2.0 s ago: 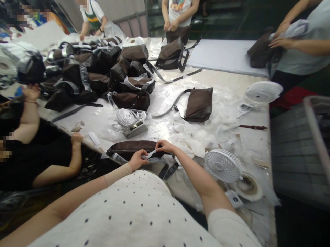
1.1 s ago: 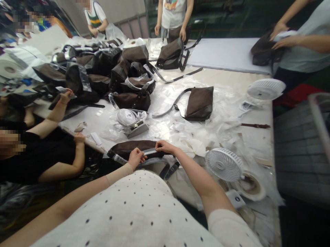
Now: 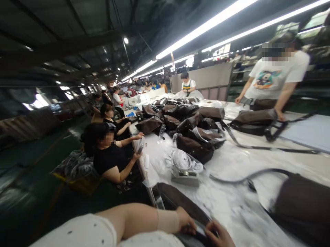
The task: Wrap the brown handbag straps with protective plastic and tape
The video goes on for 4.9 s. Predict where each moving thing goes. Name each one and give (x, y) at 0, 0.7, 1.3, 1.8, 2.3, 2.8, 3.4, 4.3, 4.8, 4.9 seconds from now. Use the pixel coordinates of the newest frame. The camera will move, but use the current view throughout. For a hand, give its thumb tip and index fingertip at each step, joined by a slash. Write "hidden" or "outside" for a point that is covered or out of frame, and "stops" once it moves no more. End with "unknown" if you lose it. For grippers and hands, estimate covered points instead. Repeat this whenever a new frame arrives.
left hand: (200, 226)/(193, 222) (197, 227)/(194, 227) (196, 232)/(197, 217) (190, 221)/(191, 221) (201, 234)/(204, 228) (201, 238)/(201, 233) (203, 235)/(203, 232) (206, 235)/(204, 231) (204, 238)/(203, 235) (203, 237)/(202, 235)
right hand: (204, 227)/(206, 231) (199, 231)/(198, 228) (200, 233)/(200, 231) (201, 234)/(201, 233) (200, 233)/(202, 232) (201, 240)/(203, 232) (200, 235)/(206, 233) (208, 238)/(206, 237) (211, 242)/(204, 240) (210, 242)/(206, 241)

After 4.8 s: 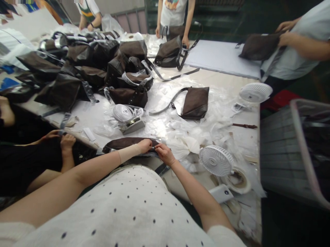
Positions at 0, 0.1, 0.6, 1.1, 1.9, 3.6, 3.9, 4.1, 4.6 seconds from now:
piece of clear tape: hidden hidden hidden hidden hidden (118, 124) (118, 127) (114, 132) (141, 128)
right hand: (157, 150)/(154, 152) (157, 150)/(155, 152) (155, 150)/(154, 152) (153, 151)/(153, 152) (153, 149)/(153, 150) (117, 125)/(117, 126) (118, 129)/(117, 128) (113, 131)/(114, 130) (139, 128)/(143, 128)

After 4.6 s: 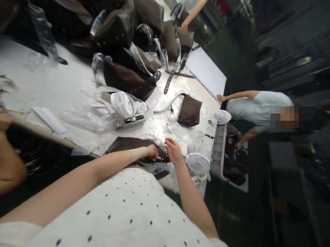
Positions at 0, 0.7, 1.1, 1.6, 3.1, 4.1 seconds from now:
piece of clear tape: (166, 141) (163, 160) (161, 158) (162, 157) (162, 158) hidden
right hand: (165, 141)/(165, 139) (163, 162)/(163, 161) (162, 159)/(162, 159) (162, 158)/(163, 158) (161, 159)/(162, 159) (164, 156)/(163, 156)

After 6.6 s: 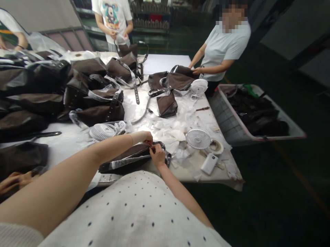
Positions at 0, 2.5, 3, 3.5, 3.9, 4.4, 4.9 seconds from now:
brown handbag with buckle strap: (134, 158) (138, 154) (139, 155) (137, 159) (131, 160) (129, 155) (125, 154)
left hand: (155, 146)/(151, 144) (145, 153)/(145, 147) (122, 163)/(120, 155) (140, 159)/(139, 152) (168, 151)/(166, 139) (147, 146)/(148, 145) (138, 151)/(139, 151)
right hand: (151, 148)/(152, 148) (160, 139)/(161, 139) (175, 152)/(174, 157) (169, 150)/(163, 155) (169, 147)/(169, 149) (168, 149)/(168, 151) (150, 140)/(146, 136)

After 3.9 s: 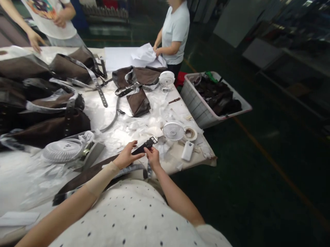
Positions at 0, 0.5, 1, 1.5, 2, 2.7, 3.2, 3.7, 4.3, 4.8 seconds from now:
brown handbag with buckle strap: (101, 177) (96, 172) (95, 170) (94, 166) (95, 165) (82, 167) (91, 163) (86, 174) stops
small clear plastic piece: hidden hidden hidden (125, 131) (125, 116) (125, 117) (132, 128) (148, 130) (148, 131) (148, 133)
left hand: (143, 154)/(139, 141) (118, 154)/(120, 153) (111, 162)/(113, 161) (110, 158)/(111, 158) (110, 157)/(111, 156) (122, 140)/(126, 138) (124, 144)/(129, 141) (117, 133)/(122, 131) (127, 143)/(127, 136) (134, 139)/(133, 139)
right hand: (144, 148)/(145, 150) (144, 150)/(145, 152) (126, 144)/(121, 141) (125, 133)/(125, 134) (124, 116)/(126, 116) (124, 115)/(128, 113) (132, 121)/(133, 123) (148, 126)/(149, 125) (149, 129)/(149, 125) (147, 129)/(147, 127)

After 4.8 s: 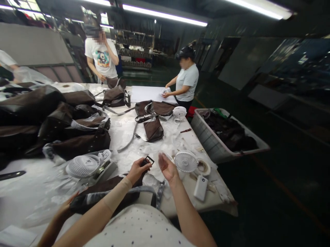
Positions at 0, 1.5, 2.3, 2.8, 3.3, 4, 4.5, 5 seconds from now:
brown handbag with buckle strap: (106, 194) (104, 195) (103, 195) (104, 194) (102, 194) (101, 195) (98, 195) (115, 183)
small clear plastic piece: (163, 160) (164, 158) (158, 160) (158, 162) (158, 158) (157, 161) (156, 161) (161, 158)
left hand: (152, 164)/(149, 164) (158, 174)/(155, 173) (154, 169)/(151, 169) (152, 174)/(147, 158) (151, 169)/(146, 156) (149, 170)/(150, 160) (148, 168)/(150, 161) (151, 168)/(152, 162)
right hand: (162, 156)/(163, 154) (159, 156)/(163, 154) (154, 162)/(158, 156) (154, 164)/(158, 156) (154, 157)/(157, 153) (155, 158)/(158, 156) (153, 158)/(158, 155) (157, 157)/(161, 156)

